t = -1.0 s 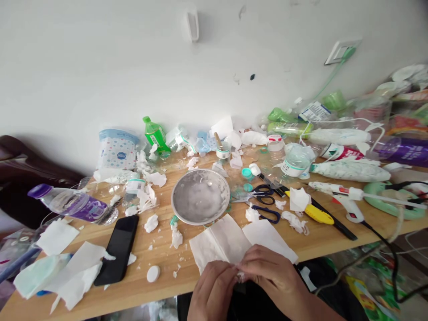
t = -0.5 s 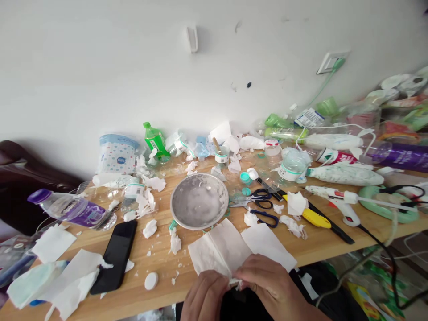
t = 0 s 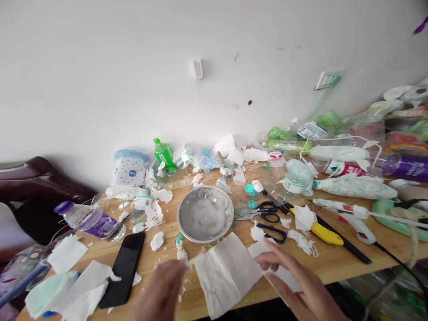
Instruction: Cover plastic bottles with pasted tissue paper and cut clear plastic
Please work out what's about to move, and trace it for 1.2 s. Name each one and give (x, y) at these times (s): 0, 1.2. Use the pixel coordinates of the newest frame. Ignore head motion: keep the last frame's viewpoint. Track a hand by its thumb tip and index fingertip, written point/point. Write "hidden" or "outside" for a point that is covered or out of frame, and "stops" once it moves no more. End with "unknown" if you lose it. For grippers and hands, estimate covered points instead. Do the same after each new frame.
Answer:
left hand: (162, 261)/(168, 253) (152, 213)/(153, 214)
right hand: (273, 275)/(266, 241) (278, 243)/(267, 237)

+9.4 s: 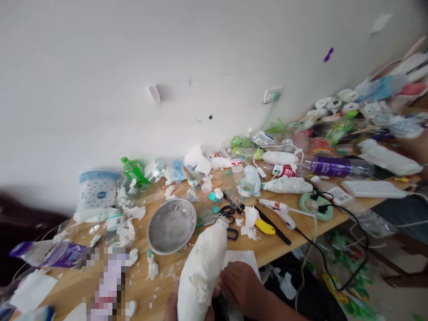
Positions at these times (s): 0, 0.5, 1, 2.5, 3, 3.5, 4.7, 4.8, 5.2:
tall tissue-covered bottle: hidden (190, 292) outside outside outside outside outside outside outside

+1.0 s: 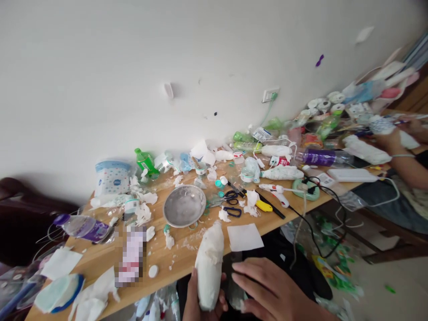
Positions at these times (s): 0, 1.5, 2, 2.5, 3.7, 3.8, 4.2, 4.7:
creased white tissue sheet: hidden (297, 310) outside (256, 312) (256, 312) (247, 303) (238, 256) (242, 229)
tall tissue-covered bottle: (209, 266) (209, 282) (231, 300) (211, 284) (218, 287) (214, 286) (202, 290) (190, 284)
left hand: (201, 264)/(218, 272) (204, 302)/(214, 280) outside/(227, 304) outside/(213, 291) outside/(219, 292) outside/(211, 284) outside/(197, 278) (182, 318)/(194, 285)
right hand: (245, 302)/(230, 277) (284, 235)/(269, 245) (271, 228)/(261, 235) (303, 228)/(291, 229) (260, 256)/(251, 243) (253, 288)/(240, 264) (251, 252)/(250, 252) (254, 233)/(243, 229)

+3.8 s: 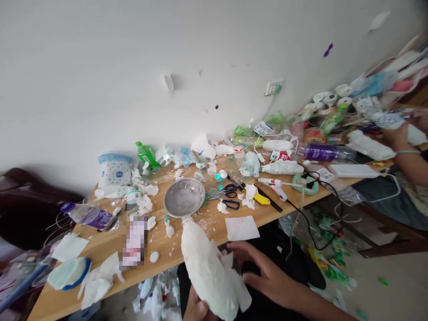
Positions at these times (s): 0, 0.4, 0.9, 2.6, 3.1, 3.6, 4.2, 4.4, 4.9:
creased white tissue sheet: (236, 281) (232, 242) (237, 218) (276, 216) (276, 216) (276, 216) hidden hidden hidden
tall tissue-covered bottle: (209, 269) (197, 272) (186, 266) (213, 260) stops
left hand: (203, 301)/(206, 267) (186, 306)/(193, 261) (177, 294)/(190, 268) (209, 279)/(211, 257) (212, 277)/(213, 257) (214, 277)/(210, 253) stops
right hand: (244, 271)/(233, 250) (245, 240)/(244, 239) (249, 222)/(239, 219) (227, 241)/(218, 238) (229, 240)/(225, 243) (228, 238)/(227, 244) (230, 237)/(228, 244) (231, 236)/(228, 242) (226, 239)/(223, 243)

